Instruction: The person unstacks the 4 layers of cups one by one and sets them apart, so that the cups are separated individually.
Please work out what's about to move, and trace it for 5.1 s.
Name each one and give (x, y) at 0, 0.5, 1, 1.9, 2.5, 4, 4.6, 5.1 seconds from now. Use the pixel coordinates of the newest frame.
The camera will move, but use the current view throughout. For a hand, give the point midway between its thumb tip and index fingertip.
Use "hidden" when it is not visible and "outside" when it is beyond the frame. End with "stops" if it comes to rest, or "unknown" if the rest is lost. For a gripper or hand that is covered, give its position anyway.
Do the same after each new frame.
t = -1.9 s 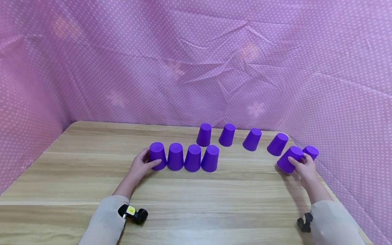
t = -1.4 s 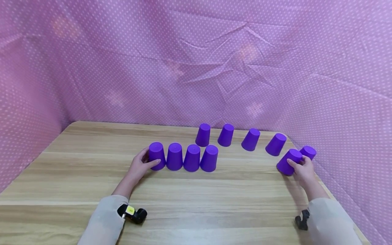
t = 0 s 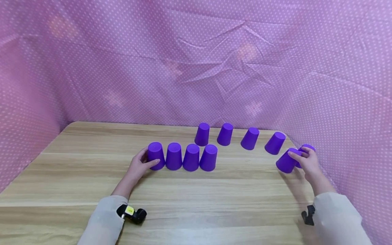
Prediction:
purple plastic cup: (208, 158) (208, 158) (208, 158) (208, 158) (209, 158) (215, 154) (230, 150) (244, 148)
right hand: (293, 150) (291, 138) (275, 130) (230, 141) (207, 150) (214, 147) (229, 143) (243, 141)

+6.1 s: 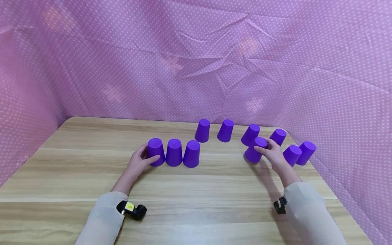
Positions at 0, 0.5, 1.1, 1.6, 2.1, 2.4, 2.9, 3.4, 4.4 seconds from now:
right hand: (255, 142) (257, 144) (258, 144) (261, 139) (261, 133) (258, 128) (241, 126) (223, 129) (193, 144)

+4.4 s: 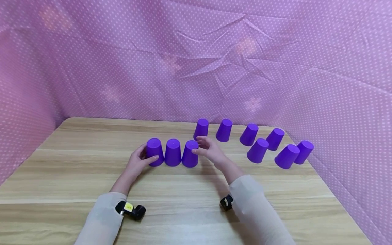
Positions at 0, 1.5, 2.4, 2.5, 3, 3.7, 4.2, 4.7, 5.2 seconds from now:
purple plastic cup: (190, 154) hidden (215, 144) (217, 144) (229, 145) (246, 155) (258, 160) (272, 167) (278, 169)

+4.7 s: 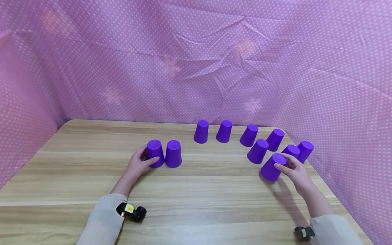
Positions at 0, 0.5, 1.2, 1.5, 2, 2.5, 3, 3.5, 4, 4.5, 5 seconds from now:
purple plastic cup: (273, 167) (279, 170) (281, 170) stops
right hand: (275, 160) (281, 162) (285, 163) (286, 163) (287, 158) (290, 152) (280, 139) (253, 132) (223, 136) (200, 140) (183, 146)

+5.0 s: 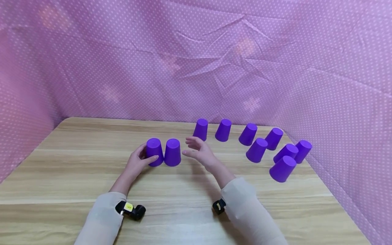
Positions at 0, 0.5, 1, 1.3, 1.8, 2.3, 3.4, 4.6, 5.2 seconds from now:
purple plastic cup: (173, 152) (173, 152) (173, 152) (173, 152) (179, 151) (194, 151) (229, 154) (238, 166) (237, 167)
right hand: (182, 145) (172, 146) (170, 144) (169, 144) (177, 143) (193, 144) (231, 147) (239, 159) (238, 160)

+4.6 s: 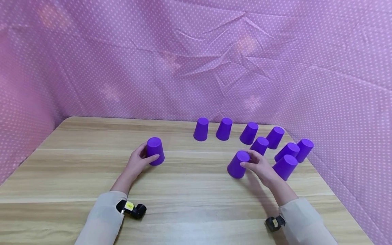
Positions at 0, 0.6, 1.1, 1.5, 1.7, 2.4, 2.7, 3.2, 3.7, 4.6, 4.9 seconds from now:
purple plastic cup: (156, 151) (155, 151) (156, 151) (155, 151) (156, 151) (170, 146) (178, 142) (195, 136) (208, 137) (221, 144) (223, 147)
left hand: (152, 148) (152, 148) (152, 147) (152, 147) (152, 147) (168, 142) (174, 137) (192, 133) (206, 134) (219, 141) (221, 142)

